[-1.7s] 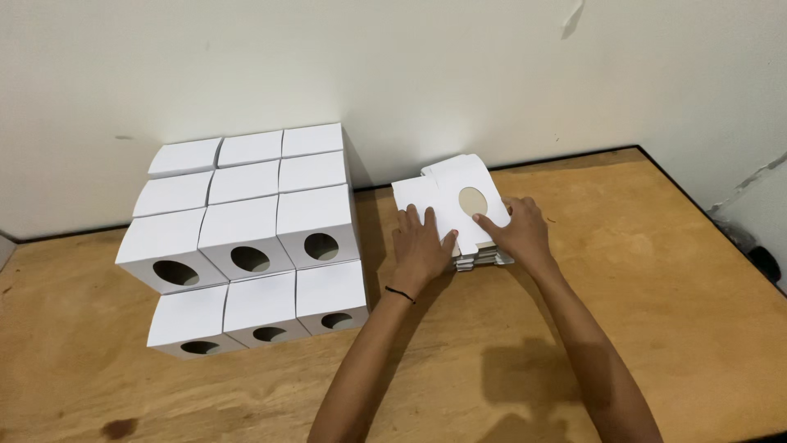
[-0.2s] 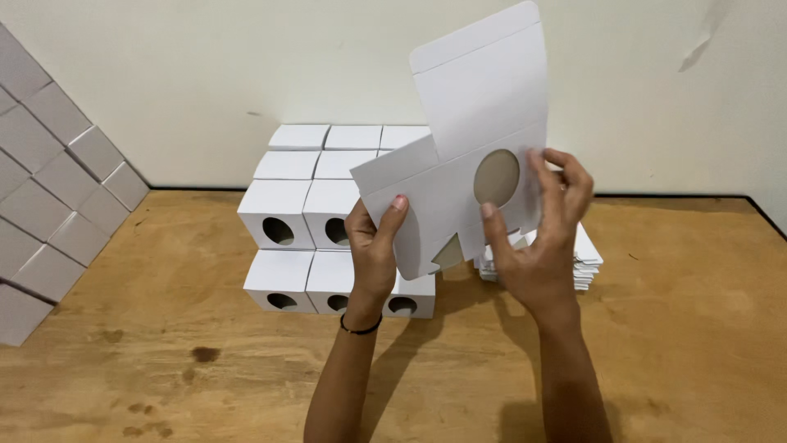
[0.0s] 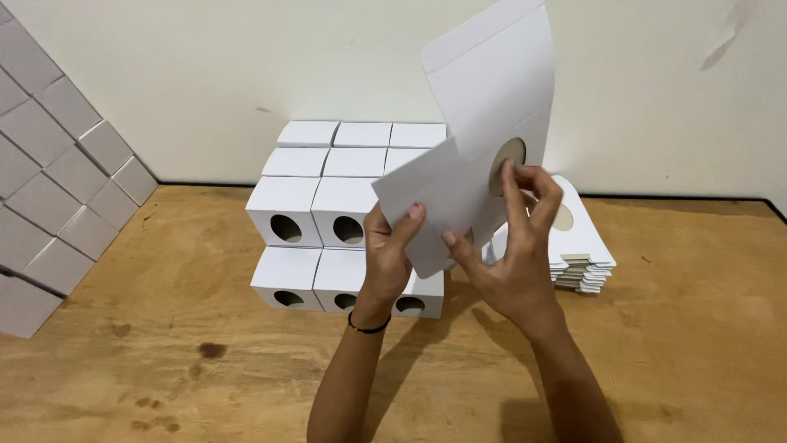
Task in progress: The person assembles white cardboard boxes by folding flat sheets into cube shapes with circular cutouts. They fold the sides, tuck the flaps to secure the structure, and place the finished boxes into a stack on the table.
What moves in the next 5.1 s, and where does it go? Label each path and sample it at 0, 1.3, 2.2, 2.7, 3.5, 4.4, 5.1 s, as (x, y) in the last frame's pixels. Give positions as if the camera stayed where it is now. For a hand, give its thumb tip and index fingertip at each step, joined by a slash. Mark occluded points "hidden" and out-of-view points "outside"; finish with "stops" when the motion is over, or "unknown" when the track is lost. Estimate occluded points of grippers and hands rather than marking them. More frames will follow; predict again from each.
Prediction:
white cardboard box with round cutout: (473, 166) (505, 212) (490, 201) (489, 183) (480, 156) (438, 166) (446, 184)
left hand: (420, 207)/(428, 197) (479, 263)/(448, 147) (397, 174)/(418, 206) (388, 168)/(413, 191) (395, 170)/(402, 157) (349, 158)/(373, 156) (441, 189)/(414, 145)
right hand: (450, 227)/(507, 158) (493, 325)/(483, 205) (522, 180)/(540, 194) (567, 159)/(547, 172) (570, 167)/(543, 193) (552, 203)/(517, 157) (513, 303)/(491, 172)

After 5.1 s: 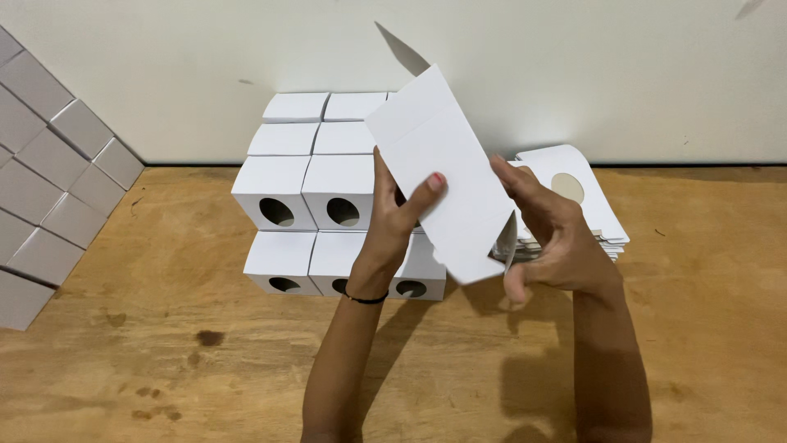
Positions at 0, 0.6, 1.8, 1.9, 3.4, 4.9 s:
white cardboard box with round cutout: (445, 172) (446, 179) (558, 147) (546, 166) (524, 172) (525, 148)
left hand: (439, 177)/(411, 131) (430, 168)/(424, 129) (476, 218)/(429, 178) (482, 209)/(404, 140) (455, 210)/(430, 221) (476, 207)/(463, 191)
right hand: (516, 297)/(493, 158) (491, 233)/(495, 158) (582, 150)/(590, 167) (581, 152)/(587, 168) (564, 236)/(563, 244) (549, 178)/(543, 200)

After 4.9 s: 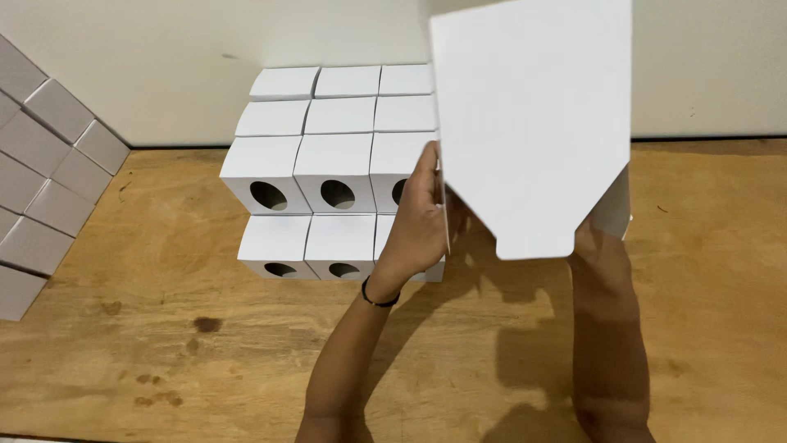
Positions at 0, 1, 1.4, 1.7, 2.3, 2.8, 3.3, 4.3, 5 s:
white cardboard box with round cutout: (532, 123) (512, 160) (513, 171) (512, 165) (520, 165) (496, 155) (484, 149) (498, 160) (506, 188)
left hand: (479, 187)/(464, 171) (493, 227)/(468, 149) (494, 229)/(476, 159) (481, 208)/(479, 162) (510, 237)/(485, 173) (496, 233)/(464, 161) (486, 225)/(450, 156) (478, 216)/(458, 146) (493, 251)/(452, 142)
right hand: (558, 155)/(549, 179) (597, 171)/(581, 100) (538, 170)/(557, 121) (548, 154)/(565, 111) (571, 147)/(568, 128) (561, 154)/(548, 164) (558, 163)/(539, 134) (565, 184)/(554, 183) (564, 182)/(580, 127)

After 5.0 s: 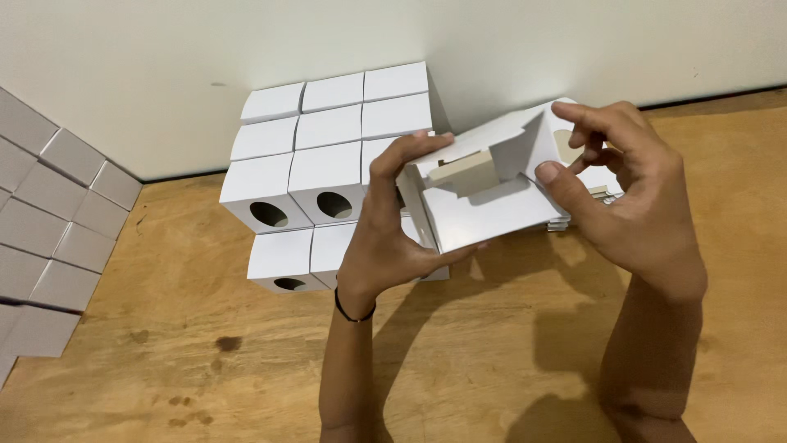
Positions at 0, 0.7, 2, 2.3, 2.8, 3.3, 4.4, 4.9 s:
white cardboard box with round cutout: (486, 178) (540, 185) (530, 167) (533, 167) (539, 166) (513, 180) (490, 136) (481, 130)
left hand: (481, 243)/(423, 141) (489, 234)/(515, 186) (455, 172)/(450, 213) (461, 176)/(458, 211) (466, 179)/(482, 165) (443, 177)/(456, 146) (467, 183)/(408, 120) (449, 182)/(400, 122)
right hand: (545, 165)/(555, 108) (603, 137)/(599, 140) (540, 181)/(543, 179) (552, 184)/(553, 180) (585, 173)/(584, 167) (537, 196)/(542, 192) (503, 162)/(556, 116) (507, 173)/(548, 94)

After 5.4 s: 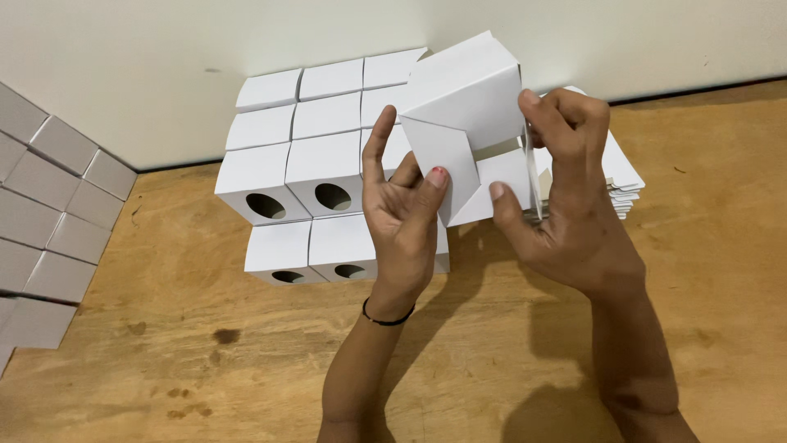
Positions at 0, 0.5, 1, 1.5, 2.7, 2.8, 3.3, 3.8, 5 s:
white cardboard box with round cutout: (470, 129) (468, 135) (463, 137) (457, 139) (480, 144) (480, 141) (496, 135) (470, 132) (426, 129)
left hand: (441, 173)/(386, 111) (444, 173)/(407, 117) (455, 175)/(396, 119) (442, 170)/(393, 127) (417, 191)/(412, 171) (415, 189)/(412, 168) (470, 190)/(425, 141) (500, 193)/(444, 138) (476, 203)/(398, 173)
right hand: (496, 186)/(528, 99) (504, 193)/(508, 147) (498, 176)/(521, 147) (489, 177)/(507, 155) (492, 248)/(523, 123) (488, 240)/(528, 123) (495, 200)/(546, 106) (529, 156)/(539, 88) (514, 175)/(499, 106)

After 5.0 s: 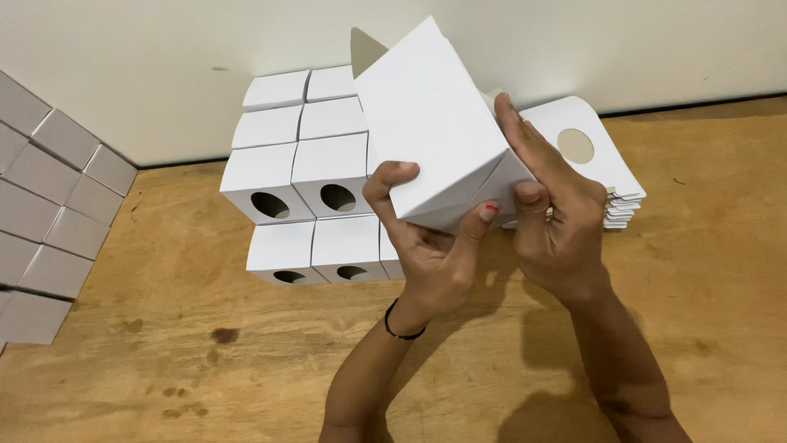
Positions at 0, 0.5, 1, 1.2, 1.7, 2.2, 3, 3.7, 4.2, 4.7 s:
white cardboard box with round cutout: (440, 133) (441, 136) (426, 136) (421, 136) (517, 135) (552, 152) (501, 171) (500, 168) (487, 157) (473, 151)
left hand: (487, 207)/(411, 176) (469, 198)/(391, 169) (451, 194)/(370, 168) (435, 189)/(357, 160) (496, 225)/(430, 183) (511, 273)/(415, 160) (504, 257)/(427, 106) (507, 264)/(407, 104) (504, 245)/(401, 108) (497, 239)/(378, 103)
right hand: (527, 180)/(513, 112) (517, 181)/(510, 125) (521, 179)/(504, 128) (516, 190)/(507, 122) (634, 195)/(562, 108) (584, 223)/(611, 66) (532, 230)/(541, 227) (512, 243)/(513, 250) (490, 233)/(494, 240) (493, 220)/(515, 217)

